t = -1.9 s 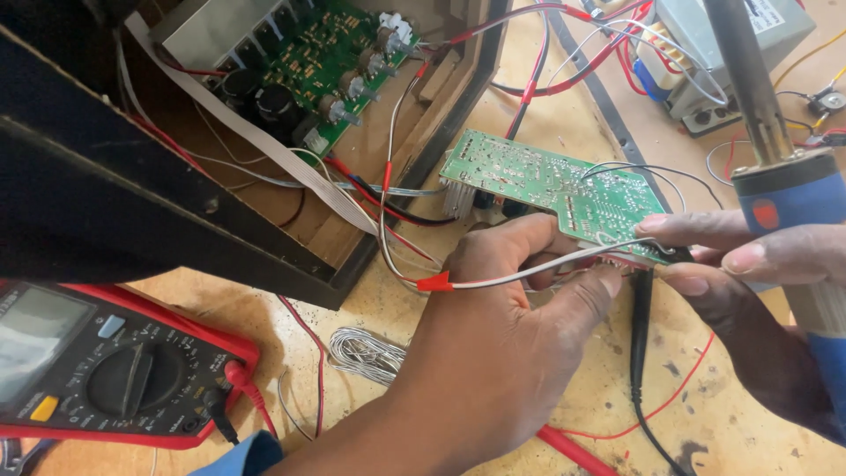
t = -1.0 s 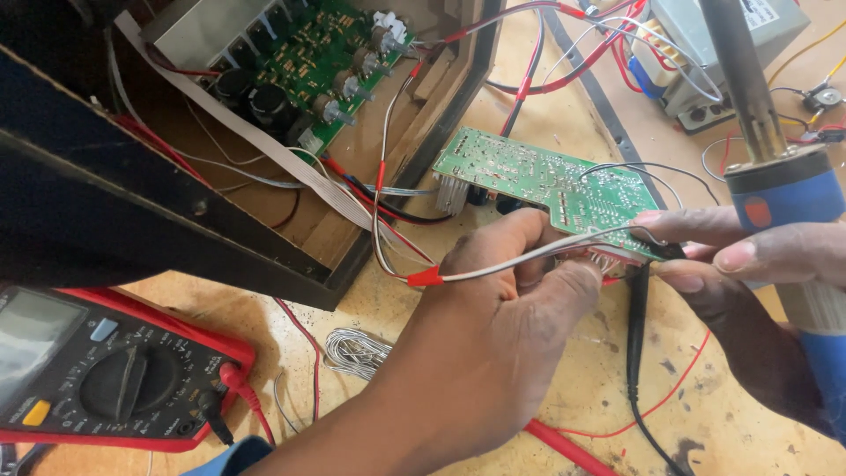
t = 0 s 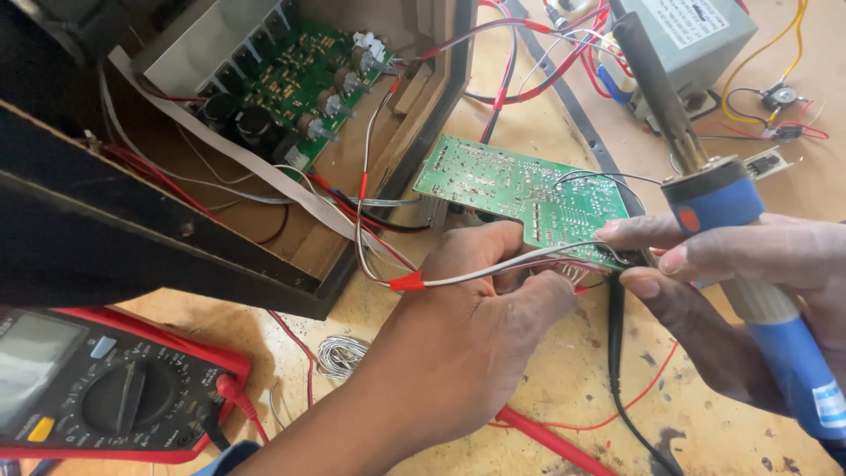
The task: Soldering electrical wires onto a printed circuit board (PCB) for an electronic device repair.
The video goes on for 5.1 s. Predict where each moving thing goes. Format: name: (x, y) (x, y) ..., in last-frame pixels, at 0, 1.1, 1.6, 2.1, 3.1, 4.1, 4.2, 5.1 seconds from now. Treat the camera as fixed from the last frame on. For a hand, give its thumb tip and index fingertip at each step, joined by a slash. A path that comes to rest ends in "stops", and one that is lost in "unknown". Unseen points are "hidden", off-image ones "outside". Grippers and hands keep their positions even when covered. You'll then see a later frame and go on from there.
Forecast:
L-shaped green circuit board: (529, 194) (528, 199) (523, 214) (515, 222) (524, 209) (528, 206) (523, 210) (521, 224)
blue-handled soldering iron: (714, 205) outside outside (659, 285) (665, 246) (706, 234) (702, 246) (688, 289)
white and red wires bound with red tape: (407, 282) (391, 288) (392, 343) (393, 355) (401, 353) (398, 329) (397, 329) (407, 351)
left hand: (568, 282)/(577, 290) (552, 292)/(571, 293) (551, 321)/(503, 340) (560, 325)/(496, 347) (557, 316)/(525, 332) (579, 306)/(516, 326) (583, 302)/(511, 325) (551, 318)/(499, 335)
right hand: (638, 274)/(672, 267) outside (735, 346)/(718, 431) (585, 306)/(555, 377) (567, 226)/(540, 227) (632, 284)/(627, 224) (671, 337)/(673, 292) (671, 357)/(658, 314)

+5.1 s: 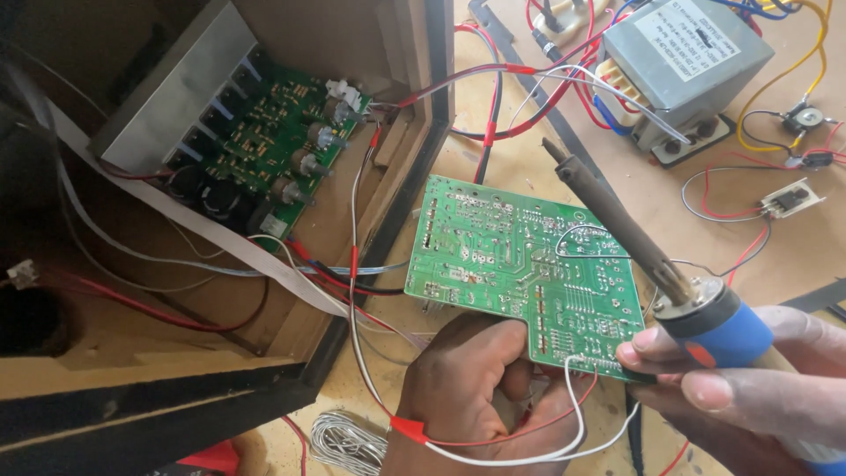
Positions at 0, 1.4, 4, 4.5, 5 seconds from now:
L-shaped green circuit board: (525, 264) (533, 258) (524, 294) (525, 296) (526, 274)
blue-handled soldering iron: (716, 327) (752, 293) hidden hidden (717, 330)
white and red wires bound with red tape: (408, 428) (407, 407) (398, 440) (403, 444) (411, 425)
left hand: (564, 378)/(508, 406) (591, 373)/(558, 381) (580, 414)/(531, 433) (566, 424)/(526, 436) (583, 381)/(536, 412)
right hand: (703, 405)/(685, 355) (729, 390)/(712, 340) unknown

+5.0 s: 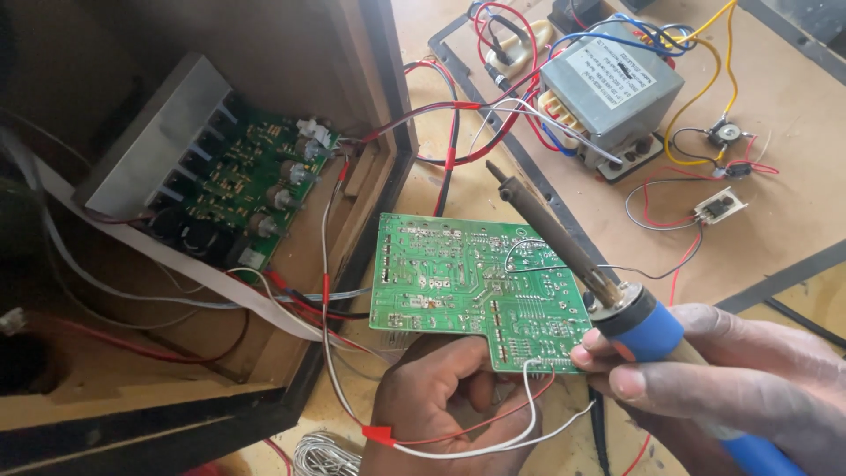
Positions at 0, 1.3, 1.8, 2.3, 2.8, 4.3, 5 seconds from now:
L-shaped green circuit board: (478, 284) (474, 269) (474, 268) (476, 270) (476, 273) (481, 284) (483, 289)
blue-handled soldering iron: (640, 324) (651, 279) (646, 282) (646, 284) (646, 287) (625, 321) (622, 329)
white and red wires bound with red tape: (379, 435) (374, 409) (373, 409) (380, 414) (381, 419) (433, 428) (413, 450)
left hand: (540, 382)/(496, 414) (532, 356)/(491, 400) (530, 357)/(463, 390) (524, 356)/(469, 403) (517, 359)/(502, 392) (545, 418)/(466, 427) (532, 397)/(498, 427)
right hand: (616, 409)/(608, 373) (629, 373)/(620, 338) (622, 372)/(615, 338) (624, 369)/(617, 332) (621, 379)/(621, 341) (602, 414)/(588, 362) (644, 462)/(592, 385)

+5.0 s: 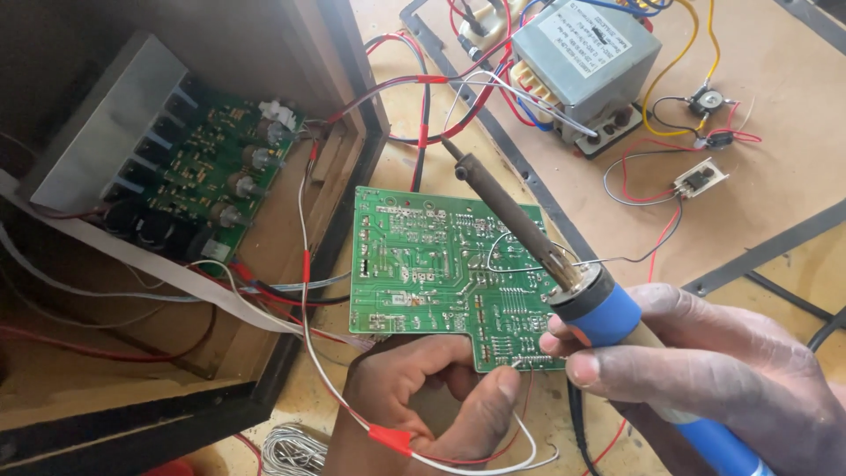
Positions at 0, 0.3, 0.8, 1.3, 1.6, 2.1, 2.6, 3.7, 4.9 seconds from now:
blue-handled soldering iron: (598, 308) (585, 313) (568, 319) (582, 308) (582, 299) (577, 302) (582, 298) (648, 246) (636, 259)
white and red wires bound with red tape: (390, 439) (389, 431) (391, 439) (392, 435) (390, 436) (389, 433) (376, 428) (353, 416) (356, 421)
left hand: (512, 381)/(477, 412) (507, 378)/(460, 420) (474, 409)/(459, 400) (507, 374)/(455, 412) (506, 376)/(454, 415) (509, 376)/(454, 412) (505, 366)/(458, 401) (525, 358)/(498, 377) (506, 353)/(490, 375)
right hand: (619, 446)/(568, 368) (626, 424)/(572, 384) (522, 455)/(457, 337) (464, 339)/(423, 294) (477, 334)/(432, 307) (504, 349)/(457, 302) (561, 390)/(526, 338) (603, 314)/(591, 282) (598, 317)/(587, 302)

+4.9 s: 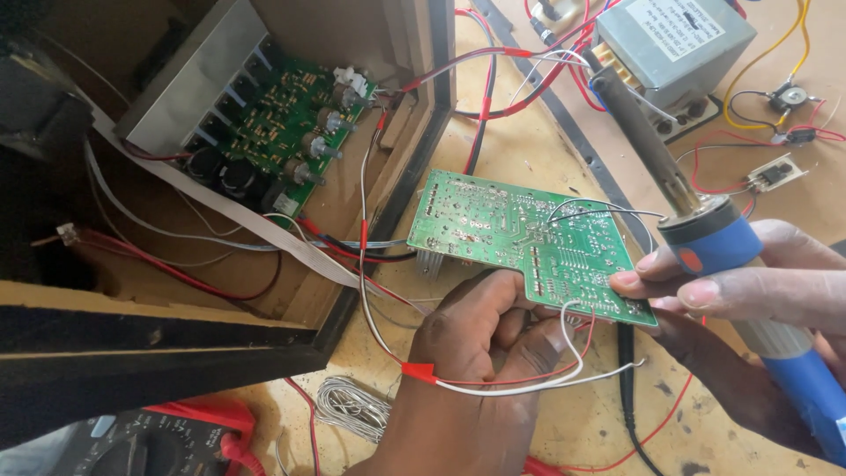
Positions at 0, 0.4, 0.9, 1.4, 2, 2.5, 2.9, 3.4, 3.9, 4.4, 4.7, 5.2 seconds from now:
L-shaped green circuit board: (529, 239) (529, 240) (530, 241) (525, 241) (527, 243) (531, 243) (531, 242) (531, 241) (516, 260) stops
blue-handled soldering iron: (711, 239) (709, 245) (704, 256) (724, 247) (685, 238) (668, 240) (674, 238) (661, 252) (633, 310) (620, 298) (621, 288) (631, 275)
white and red wires bound with red tape: (419, 372) (420, 373) (420, 380) (420, 376) (421, 384) (425, 381) (426, 382) (427, 389) (426, 409) (412, 395) (398, 384) (391, 377)
left hand: (574, 318)/(553, 340) (566, 323)/(499, 359) (564, 337)/(495, 364) (573, 328)/(506, 361) (571, 333)/(492, 360) (574, 333)/(500, 363) (577, 331)/(502, 364) (578, 331)/(514, 366) (552, 358)/(503, 387) (563, 357)/(523, 383) (558, 360)/(513, 387) (548, 363)/(501, 385)
right hand: (663, 296)/(653, 280) (655, 307)/(669, 291) (655, 325)/(669, 305) (690, 351)/(716, 298) (641, 376)/(692, 297) (632, 353)/(668, 297) (639, 351)/(671, 296) (638, 342)/(630, 298) (644, 388)/(587, 340) (636, 367)/(612, 341) (622, 321)/(600, 291) (635, 306)/(600, 256)

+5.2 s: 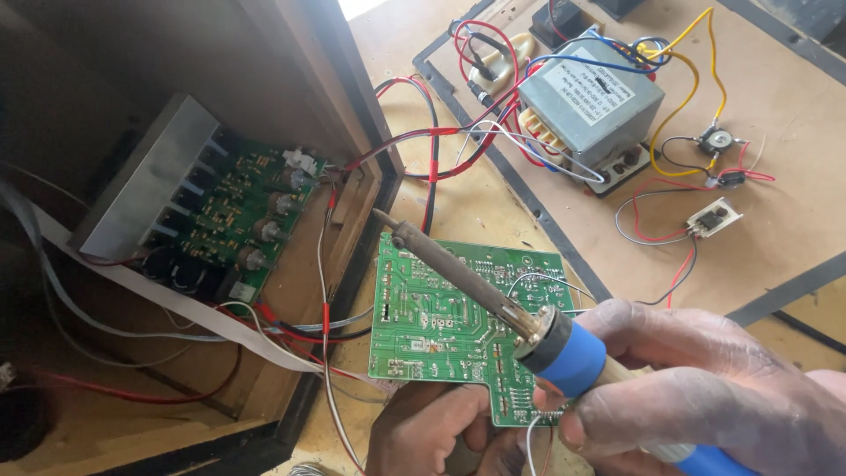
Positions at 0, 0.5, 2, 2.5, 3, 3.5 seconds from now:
L-shaped green circuit board: (471, 327) (473, 327) (487, 292) (480, 298) (489, 319) (445, 360)
blue-handled soldering iron: (566, 356) (568, 356) (691, 162) (681, 179) (750, 284) (755, 411)
white and red wires bound with red tape: (357, 463) (359, 464) (404, 382) (398, 389) (369, 469) outside
left hand: (518, 430)/(470, 459) (525, 431)/(492, 454) (512, 369)/(549, 345) (524, 359)/(553, 375) (534, 428)/(550, 438) outside/(538, 424)
right hand: (572, 389)/(535, 336) (617, 452)/(570, 422) (668, 282)/(694, 214) (666, 297)/(683, 235) (667, 377)/(665, 335) outside/(652, 394)

